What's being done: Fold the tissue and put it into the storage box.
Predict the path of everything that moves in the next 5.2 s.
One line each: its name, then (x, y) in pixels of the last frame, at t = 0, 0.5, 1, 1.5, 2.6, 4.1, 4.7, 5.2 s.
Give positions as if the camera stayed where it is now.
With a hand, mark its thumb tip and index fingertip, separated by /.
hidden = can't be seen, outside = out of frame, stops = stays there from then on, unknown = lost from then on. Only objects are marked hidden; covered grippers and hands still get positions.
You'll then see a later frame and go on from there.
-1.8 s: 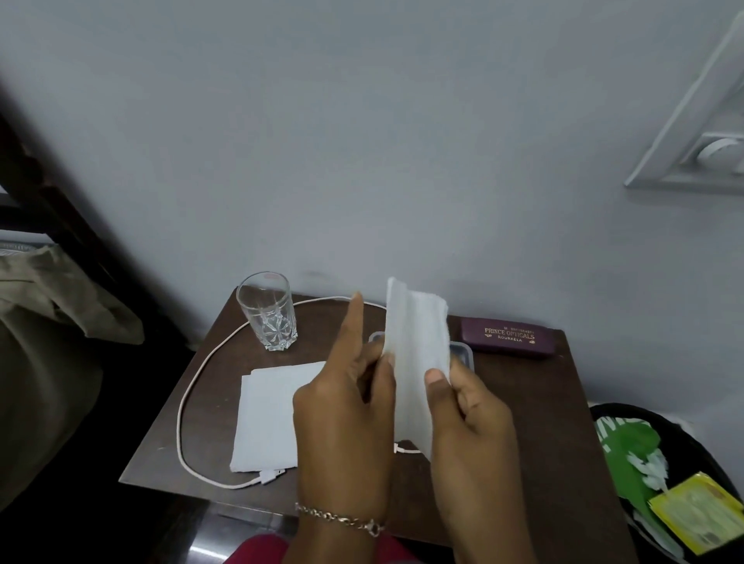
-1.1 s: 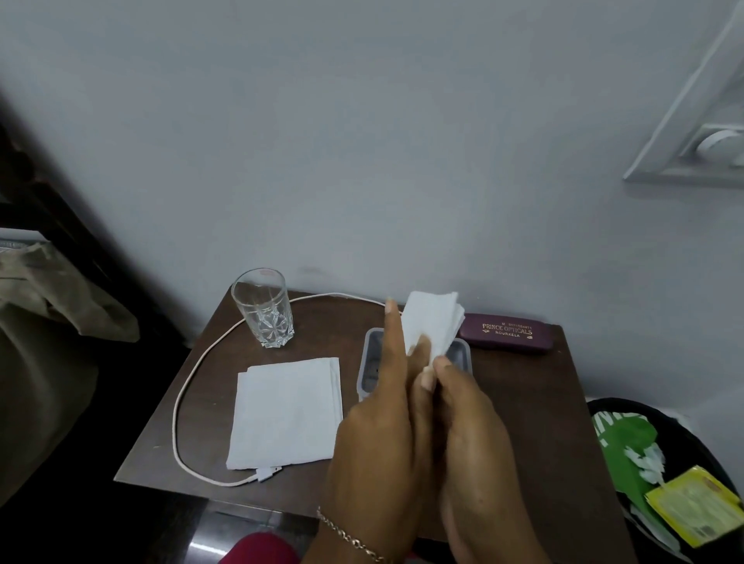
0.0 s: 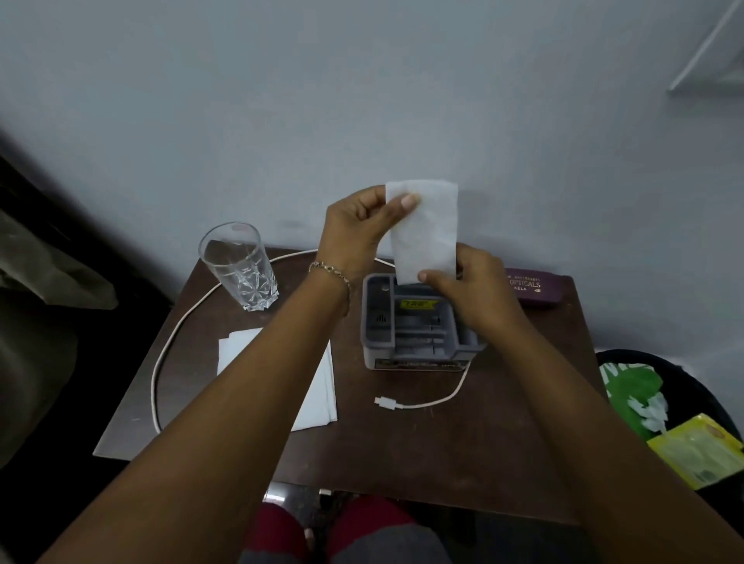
white paper tissue: (423, 233) (424, 250) (420, 264) stops
white paper tissue: (246, 355) (246, 355) (246, 355) (246, 355) (245, 389) (301, 480) hidden (386, 461)
left hand: (412, 198)/(417, 193) (413, 216)/(417, 204) (418, 246)/(417, 234) (416, 253)/(410, 239) (239, 355)/(223, 360) (293, 392)/(285, 329) (415, 411)/(396, 312) (343, 364)/(340, 337)
right hand: (420, 269)/(426, 254) (414, 279)/(429, 274) (418, 272)/(422, 266) (421, 280)/(430, 269) (303, 454)/(283, 442) (416, 381)/(393, 369) (390, 366)/(355, 364) (414, 363)/(389, 355)

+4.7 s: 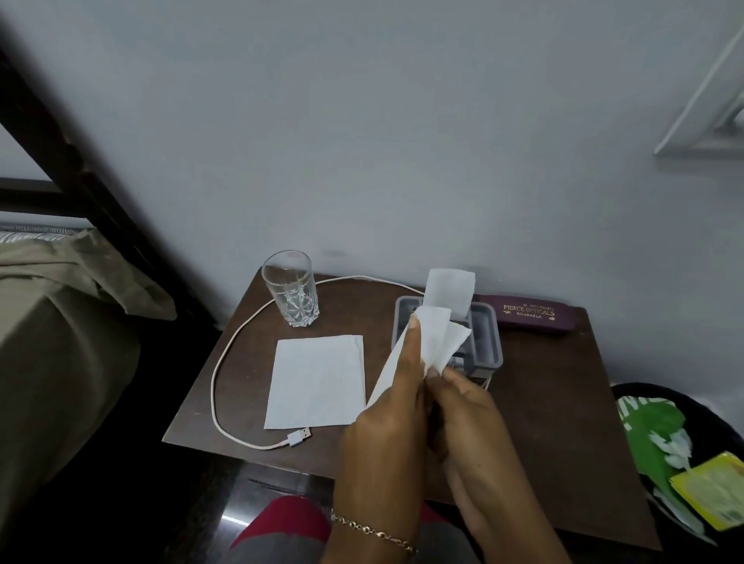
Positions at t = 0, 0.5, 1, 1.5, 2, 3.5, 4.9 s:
white paper tissue: (428, 347) (430, 377) (455, 292) (447, 297) (450, 309) (449, 318) (447, 318)
left hand: (444, 394)/(431, 317) (386, 360)/(384, 339) (438, 259)/(443, 262) (429, 270)/(435, 265) (441, 277)/(444, 272) (434, 321)/(424, 308) (325, 367)/(310, 377)
right hand: (422, 366)/(394, 362) (442, 364)/(421, 358) (453, 326)/(450, 315) (447, 317)/(459, 304) (455, 317)/(461, 303) (458, 317)/(464, 308) (346, 413)/(343, 407)

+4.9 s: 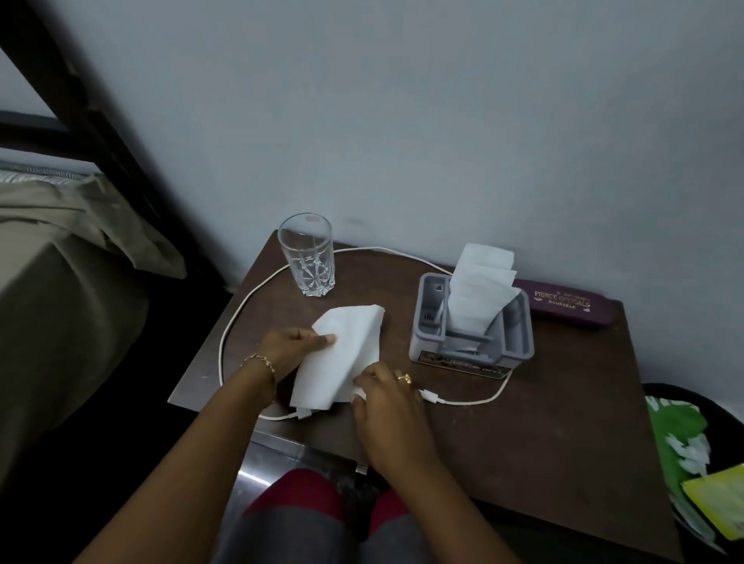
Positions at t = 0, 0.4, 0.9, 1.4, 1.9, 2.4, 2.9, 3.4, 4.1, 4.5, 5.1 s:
white paper tissue: (341, 355) (325, 352) (389, 411) (384, 414) (383, 403) (396, 336) (455, 336) (494, 337) (487, 308) (490, 313) (479, 312)
left hand: (338, 342)/(322, 350) (313, 336)/(304, 317) (341, 358)/(355, 337) (342, 387)/(348, 368) (343, 379)/(338, 341) (389, 369)/(359, 305) (451, 397)/(408, 304) (484, 285)/(486, 283) (483, 277)/(491, 265) (493, 277)/(497, 265) (467, 301)/(463, 287)
right hand: (358, 392)/(354, 385) (356, 382)/(355, 373) (474, 338)/(398, 331) (428, 394)/(410, 370) (418, 372)/(394, 361) (387, 354)/(355, 355) (432, 337)/(408, 342) (458, 377)/(452, 359) (464, 334)/(487, 314) (479, 332)/(492, 324) (474, 325)/(482, 303)

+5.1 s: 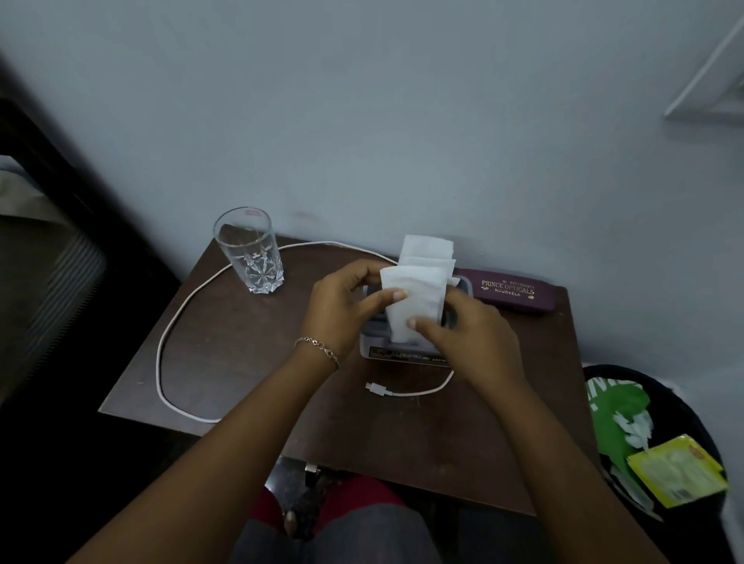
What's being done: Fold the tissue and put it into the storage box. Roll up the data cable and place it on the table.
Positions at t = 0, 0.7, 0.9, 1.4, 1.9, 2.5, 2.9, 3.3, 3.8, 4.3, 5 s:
white paper tissue: (427, 247) (427, 247) (427, 247) (429, 256) (430, 251) (393, 246) (383, 221) (385, 220) (385, 220) (385, 220) hidden
white paper tissue: (430, 263) (430, 263) (430, 263) (430, 265) (427, 262) (392, 258) (380, 232) (382, 232) (382, 232) (382, 232) hidden
white paper tissue: (414, 302) (421, 310) (421, 312) (422, 308) (420, 308) (385, 301) (375, 274) stops
grey plastic storage box: (401, 340) (401, 340) (401, 340) (401, 340) (401, 340) (385, 321) (373, 293) stops
white USB data cable: (312, 243) (312, 243) (312, 243) (312, 243) (312, 243) (312, 243) (312, 243) (312, 243) (310, 239) (304, 215) (322, 191)
left hand: (404, 292)/(400, 278) (399, 287)/(400, 286) (390, 282)/(384, 246) (405, 281)/(418, 272) (417, 299)/(413, 271) (338, 303)/(336, 277) (328, 274)/(335, 260) (194, 308)/(201, 306) (178, 324)/(157, 327) (113, 258)/(114, 261) (131, 372)/(125, 367)
right hand: (414, 316)/(424, 294) (433, 302)/(437, 293) (432, 309)/(438, 298) (436, 286)/(447, 284) (423, 285)/(448, 241) (434, 320)/(435, 287) (422, 290)/(424, 265) (454, 342)/(458, 335) (457, 340)/(451, 335) (499, 267)/(496, 261) (519, 432)/(524, 416)

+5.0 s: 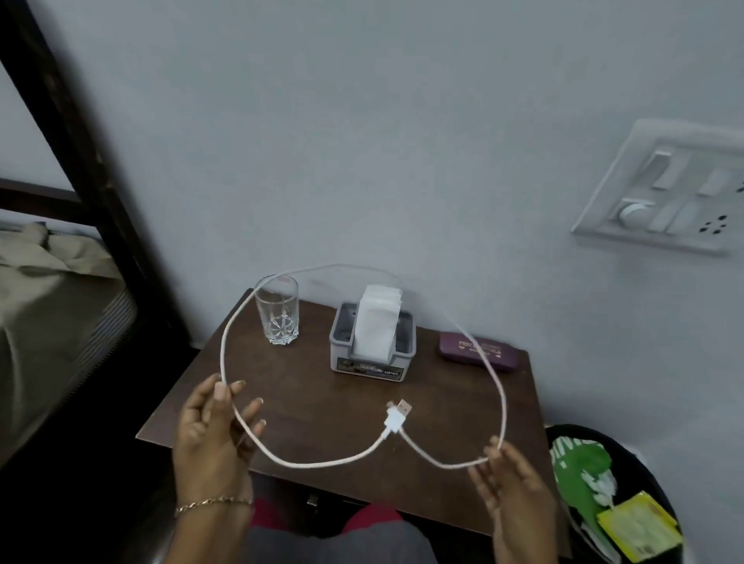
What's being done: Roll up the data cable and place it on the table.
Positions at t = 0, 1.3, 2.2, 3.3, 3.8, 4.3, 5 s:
white USB data cable: (349, 266) (390, 368) (352, 251) (410, 336) (383, 343) (457, 374) (408, 378)
left hand: (216, 380)/(216, 374) (318, 401)/(347, 392) (283, 351)/(298, 362) (409, 315)/(433, 306) (390, 312)/(407, 310) (459, 396)/(500, 358) (370, 341)/(391, 336)
right hand: (487, 452)/(490, 439) (341, 426)/(321, 360) (393, 285)/(378, 273) (432, 381)/(424, 356) (398, 371)/(421, 306) (433, 387)/(434, 371) (453, 368)/(428, 368)

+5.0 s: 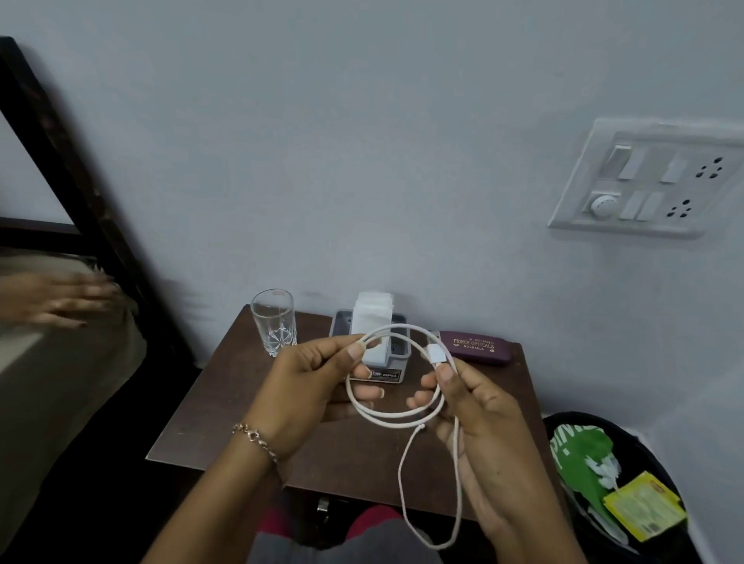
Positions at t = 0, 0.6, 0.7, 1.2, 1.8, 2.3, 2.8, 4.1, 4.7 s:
white USB data cable: (401, 378) (381, 368) (391, 338) (410, 369) (387, 418) (343, 455) (358, 420) (360, 434) (355, 450)
left hand: (362, 346)/(381, 340) (348, 331)/(371, 319) (333, 326)/(348, 328) (339, 360)/(364, 350) (343, 336)/(376, 340) (378, 376)/(361, 441) (361, 335)/(353, 396) (308, 399)/(357, 439) (336, 438)/(343, 442)
right hand: (440, 365)/(417, 367) (416, 387)/(399, 366) (428, 358)/(416, 340) (448, 382)/(438, 368) (419, 407)/(412, 388) (378, 431)/(376, 356) (386, 400)/(379, 383) (393, 433)/(393, 417) (382, 444)/(379, 434)

